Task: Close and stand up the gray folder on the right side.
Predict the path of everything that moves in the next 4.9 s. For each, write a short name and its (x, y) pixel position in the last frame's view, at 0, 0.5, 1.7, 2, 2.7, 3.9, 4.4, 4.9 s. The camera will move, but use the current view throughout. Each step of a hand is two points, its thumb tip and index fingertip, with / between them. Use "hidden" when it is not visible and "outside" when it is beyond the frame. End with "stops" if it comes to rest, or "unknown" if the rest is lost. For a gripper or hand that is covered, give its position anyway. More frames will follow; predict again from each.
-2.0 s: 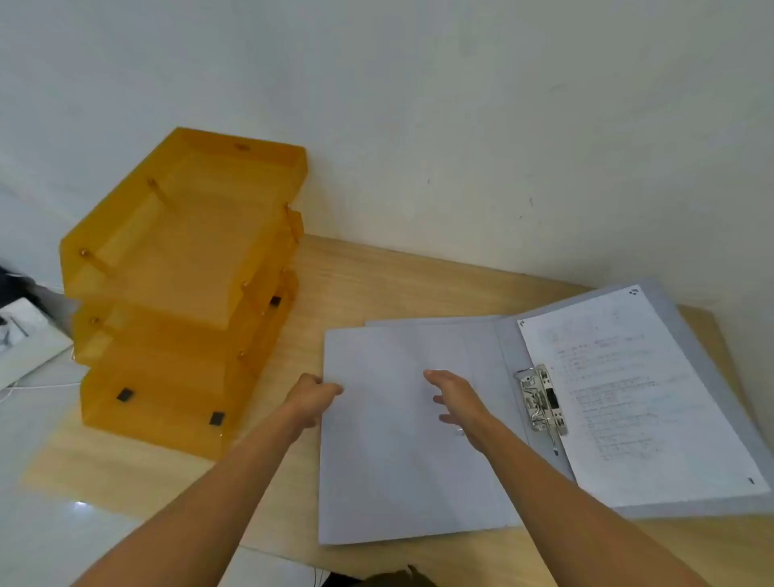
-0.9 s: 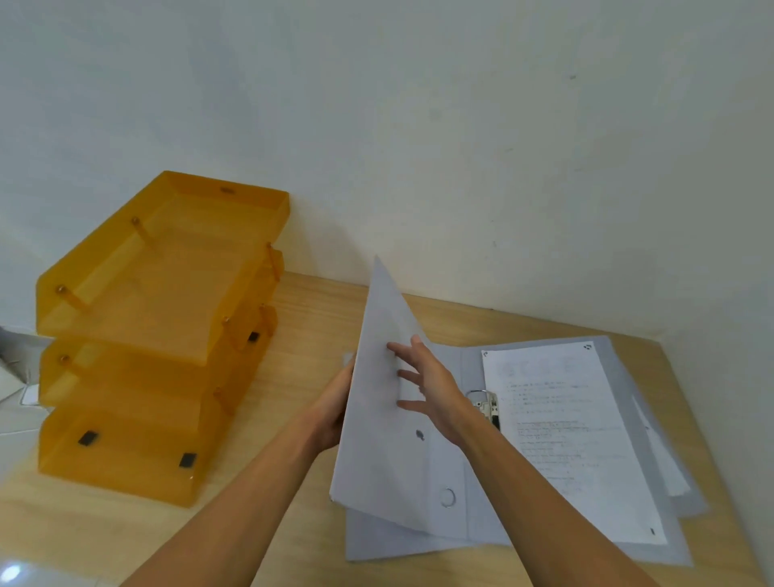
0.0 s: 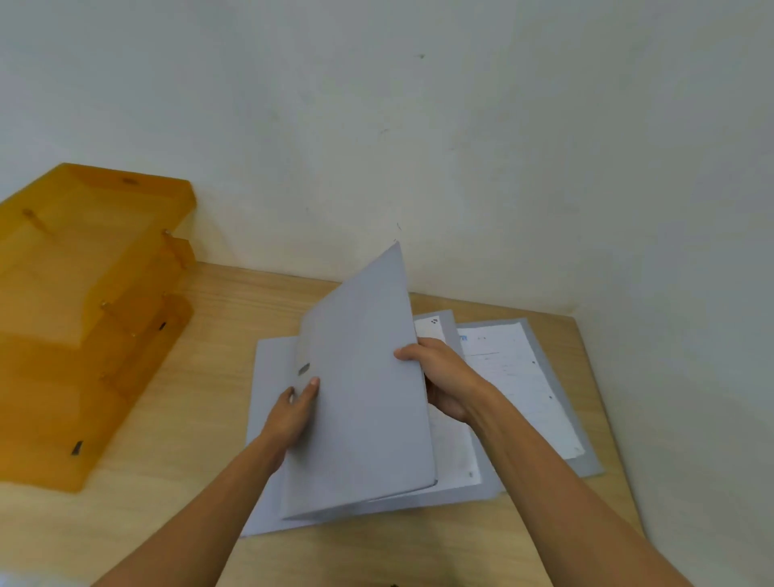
gray lever arch folder: (375, 405) (372, 418) (347, 411) (344, 386) (495, 310) (625, 338) (621, 328) (621, 329)
left hand: (313, 374)/(297, 385) (312, 414)/(300, 413) (267, 371)/(283, 377) (240, 333)/(270, 342) (486, 318)/(478, 299) (666, 393)/(655, 321) (676, 384)/(648, 320) (626, 400)/(614, 365)
right hand: (398, 356)/(384, 354) (436, 415)/(448, 378) (395, 387)/(405, 398) (391, 358)/(391, 371) (447, 358)/(539, 285) (663, 413)/(683, 400) (663, 416)/(674, 401) (663, 425)/(684, 405)

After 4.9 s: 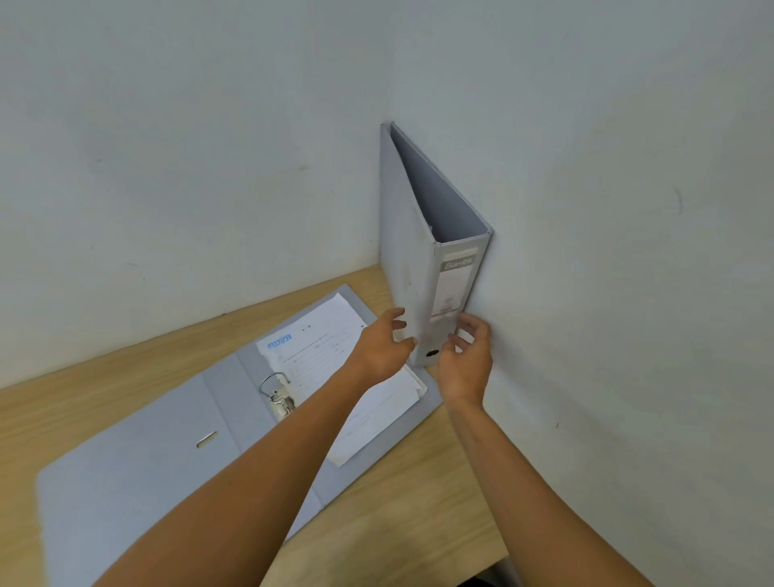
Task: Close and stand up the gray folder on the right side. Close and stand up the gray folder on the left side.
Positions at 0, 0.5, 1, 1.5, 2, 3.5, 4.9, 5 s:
gray lever arch folder: (429, 252) (441, 241) stops
gray lever arch folder: (242, 424) (242, 424) (242, 424) (217, 446) (148, 457) (240, 420) (231, 363) (248, 345)
left hand: (413, 339)/(400, 307) (224, 426)/(231, 407) outside (3, 523)/(21, 519) outside (172, 461)/(167, 455) (190, 355)/(198, 362) (197, 339)/(216, 334)
right hand: (451, 344)/(460, 316) (331, 412)/(327, 388) (234, 521)/(249, 477) (183, 516)/(215, 473) (84, 500)/(117, 481) (309, 412)/(308, 379) (173, 332)/(206, 306) (190, 332)/(203, 293)

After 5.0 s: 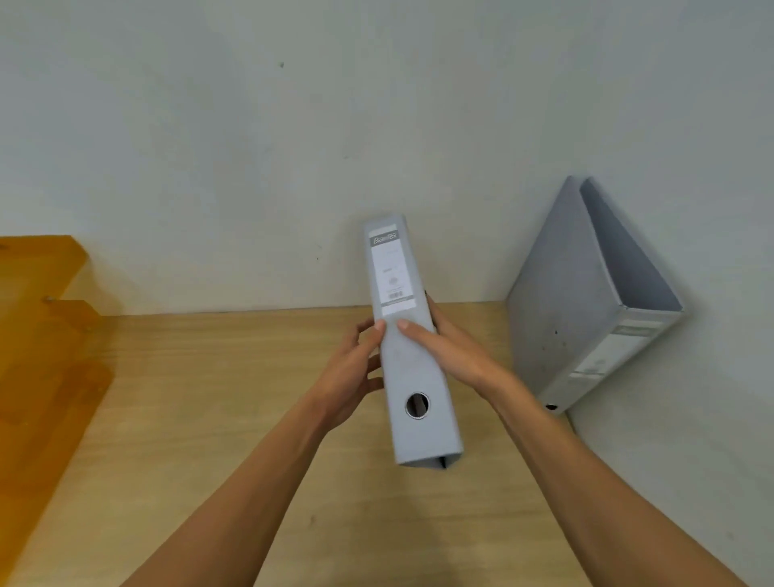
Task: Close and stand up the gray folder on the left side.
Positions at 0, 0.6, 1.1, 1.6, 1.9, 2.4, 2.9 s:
gray lever arch folder: (409, 343) (482, 344) (497, 345) (526, 334) (533, 325) (538, 308) (535, 309)
left hand: (387, 325)/(391, 325) (475, 360)/(463, 308) (507, 417)/(487, 353) (539, 403)/(512, 333) (548, 401)/(518, 333) (561, 378)/(521, 311) (561, 380)/(515, 318)
right hand: (397, 318)/(402, 287) (481, 383)/(523, 301) (505, 426)/(535, 357) (531, 406)/(540, 359) (540, 396)/(555, 371) (555, 378)/(572, 383) (562, 377)/(574, 382)

